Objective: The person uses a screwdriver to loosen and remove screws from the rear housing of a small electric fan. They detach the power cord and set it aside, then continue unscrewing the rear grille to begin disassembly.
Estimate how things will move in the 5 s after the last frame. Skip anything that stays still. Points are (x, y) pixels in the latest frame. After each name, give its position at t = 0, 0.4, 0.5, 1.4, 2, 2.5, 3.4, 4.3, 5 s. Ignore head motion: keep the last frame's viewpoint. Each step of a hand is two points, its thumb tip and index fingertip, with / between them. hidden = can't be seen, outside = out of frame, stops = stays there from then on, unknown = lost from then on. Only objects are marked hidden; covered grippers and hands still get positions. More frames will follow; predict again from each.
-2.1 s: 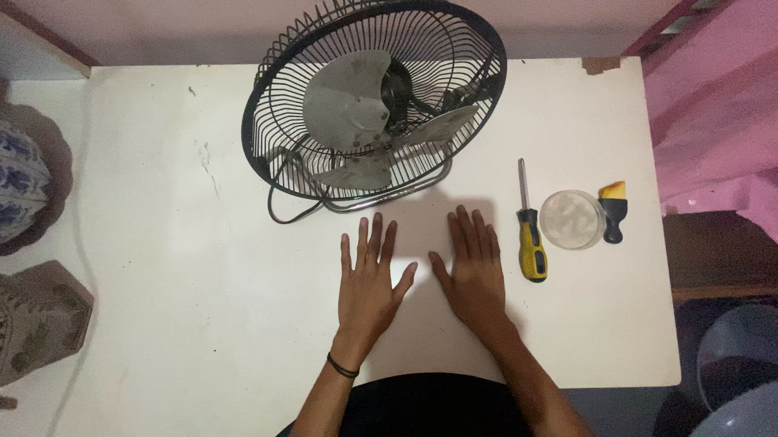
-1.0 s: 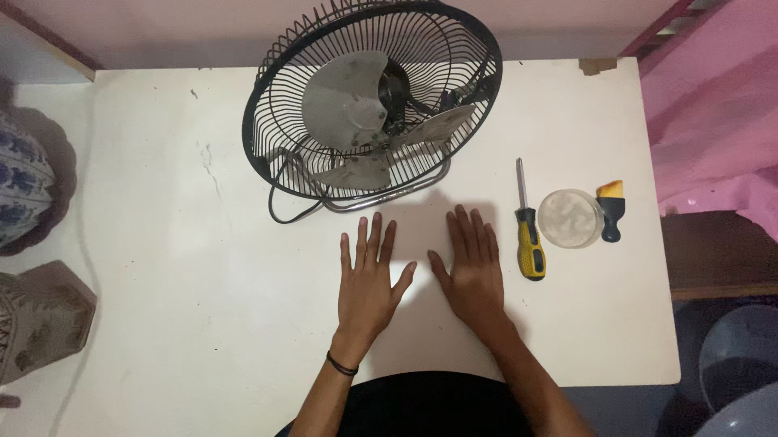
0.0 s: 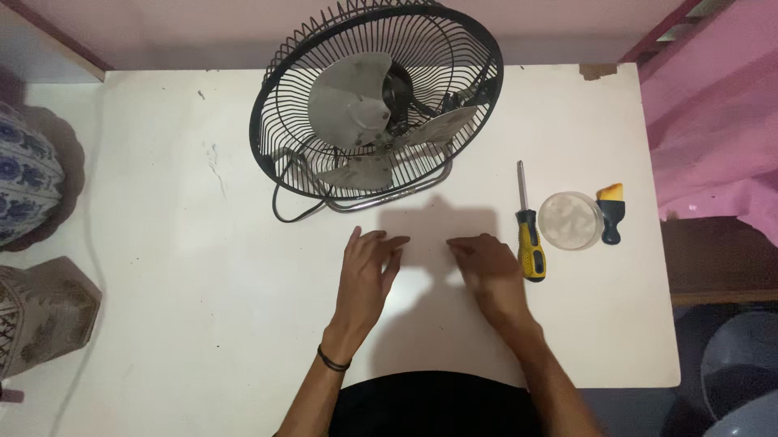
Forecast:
small black wire-cage fan: (376, 108) (376, 108) (376, 108) (372, 107) (390, 113) (398, 108) (400, 102) (386, 83) (377, 65)
yellow and black screwdriver: (529, 231) (529, 231) (529, 231) (551, 218) (537, 202) (555, 191) (557, 190) (550, 198) (527, 214)
left hand: (398, 256)/(403, 241) (400, 245)/(414, 224) (405, 239)/(418, 219) (478, 43)/(466, 1) (529, 61)/(489, 42) (529, 57)/(507, 14) (542, 113)/(512, 60) (502, 148)/(485, 84) (447, 173)/(438, 97)
right hand: (456, 254)/(454, 245) (477, 232)/(481, 216) (489, 232)/(496, 207) (519, 239)/(533, 213) (514, 229)/(529, 203) (522, 216)/(533, 195) (516, 216)/(529, 194) (514, 223)/(527, 199) (502, 236)/(509, 215)

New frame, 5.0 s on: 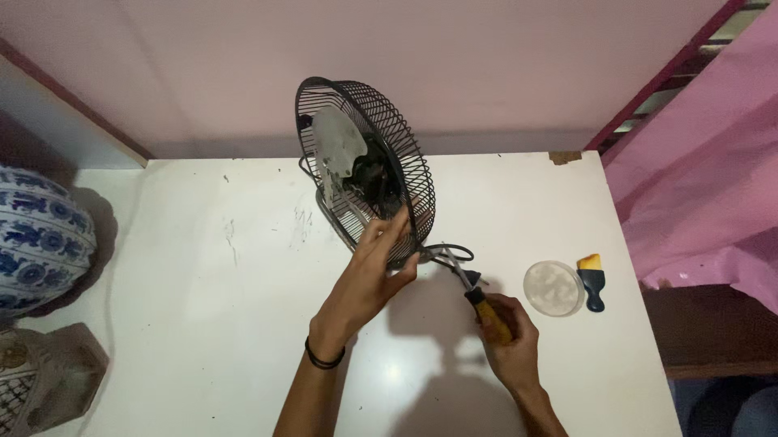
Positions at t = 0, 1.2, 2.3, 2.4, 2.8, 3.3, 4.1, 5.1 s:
small black wire-cage fan: (365, 174) (360, 160) (359, 153) stops
left hand: (419, 262)/(408, 203) (403, 255)/(400, 240) (395, 261)/(403, 241) (395, 261)/(402, 241) (396, 257)/(401, 241) (401, 252)/(399, 232) (413, 244)/(403, 230) (406, 244)/(398, 229)

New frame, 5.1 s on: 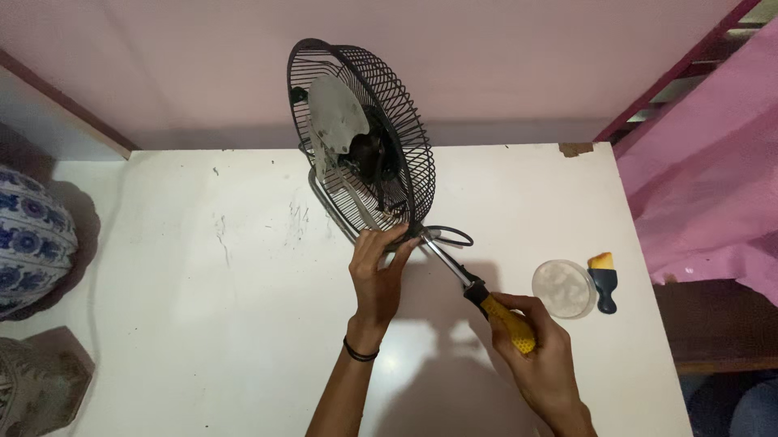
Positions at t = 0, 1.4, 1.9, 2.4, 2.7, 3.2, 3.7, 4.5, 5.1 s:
right hand: (494, 323)/(499, 298) (527, 322)/(487, 305) (523, 328)/(490, 300) (510, 322)/(481, 298) (507, 330)/(484, 300) (501, 342)/(490, 297) (494, 321)/(490, 285) (519, 320)/(483, 302) (505, 338)/(483, 297)

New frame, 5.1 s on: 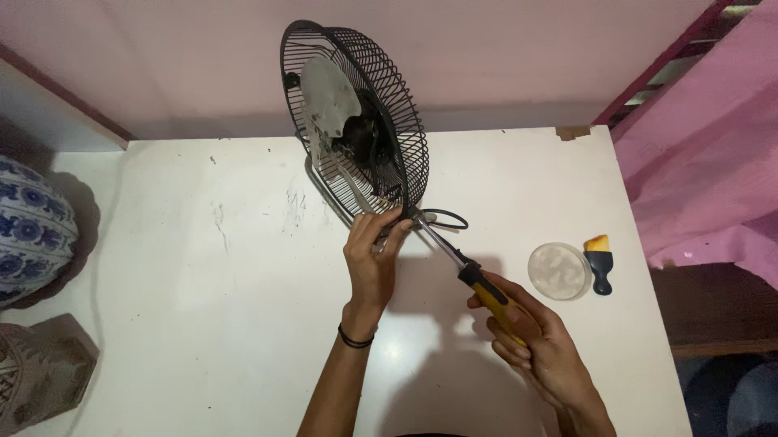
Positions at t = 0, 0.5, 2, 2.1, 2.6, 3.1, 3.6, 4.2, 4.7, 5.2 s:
right hand: (503, 319)/(482, 279) (504, 309)/(485, 276) (502, 314)/(486, 281) (501, 316)/(486, 279) (495, 323)/(490, 283) (539, 304)/(490, 305) (522, 297)/(482, 290) (510, 313)/(496, 282) (491, 324)/(492, 274) (535, 306)/(481, 308)

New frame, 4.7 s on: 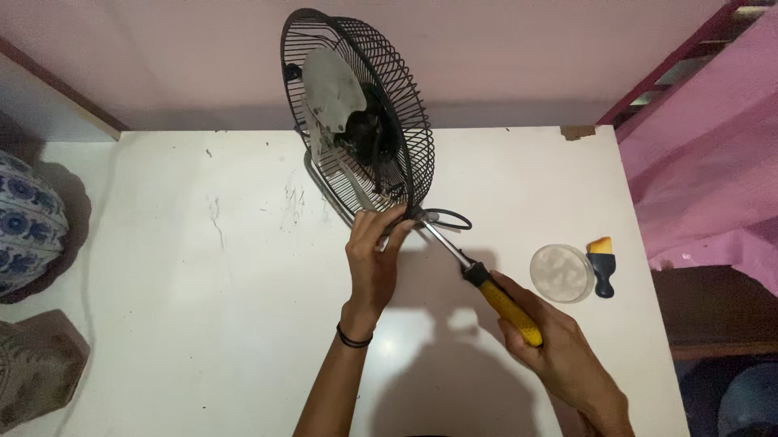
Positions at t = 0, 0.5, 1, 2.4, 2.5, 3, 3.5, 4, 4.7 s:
right hand: (498, 323)/(501, 273) (545, 306)/(489, 307) (537, 308)/(501, 288) (500, 324)/(498, 286) (532, 313)/(499, 287) (530, 316)/(497, 294) (519, 310)/(498, 286) (502, 328)/(499, 282) (536, 315)/(499, 294)

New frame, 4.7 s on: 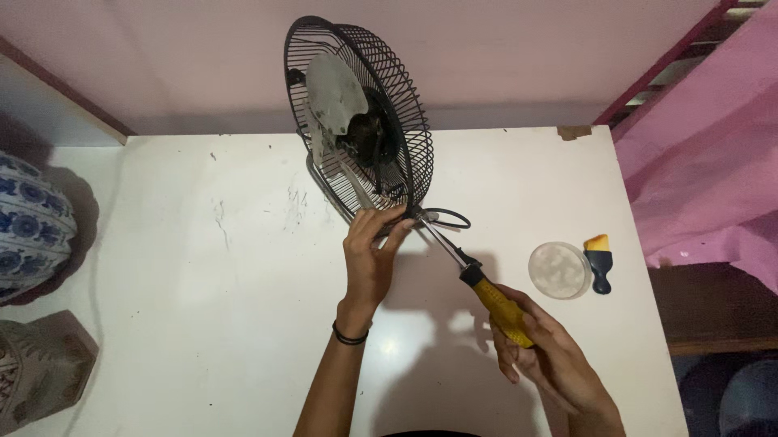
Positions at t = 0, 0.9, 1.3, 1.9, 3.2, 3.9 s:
right hand: (528, 312)/(492, 293) (511, 303)/(479, 291) (496, 314)/(481, 291) (489, 330)/(491, 282) (492, 320)/(487, 285) (484, 322)/(492, 274)

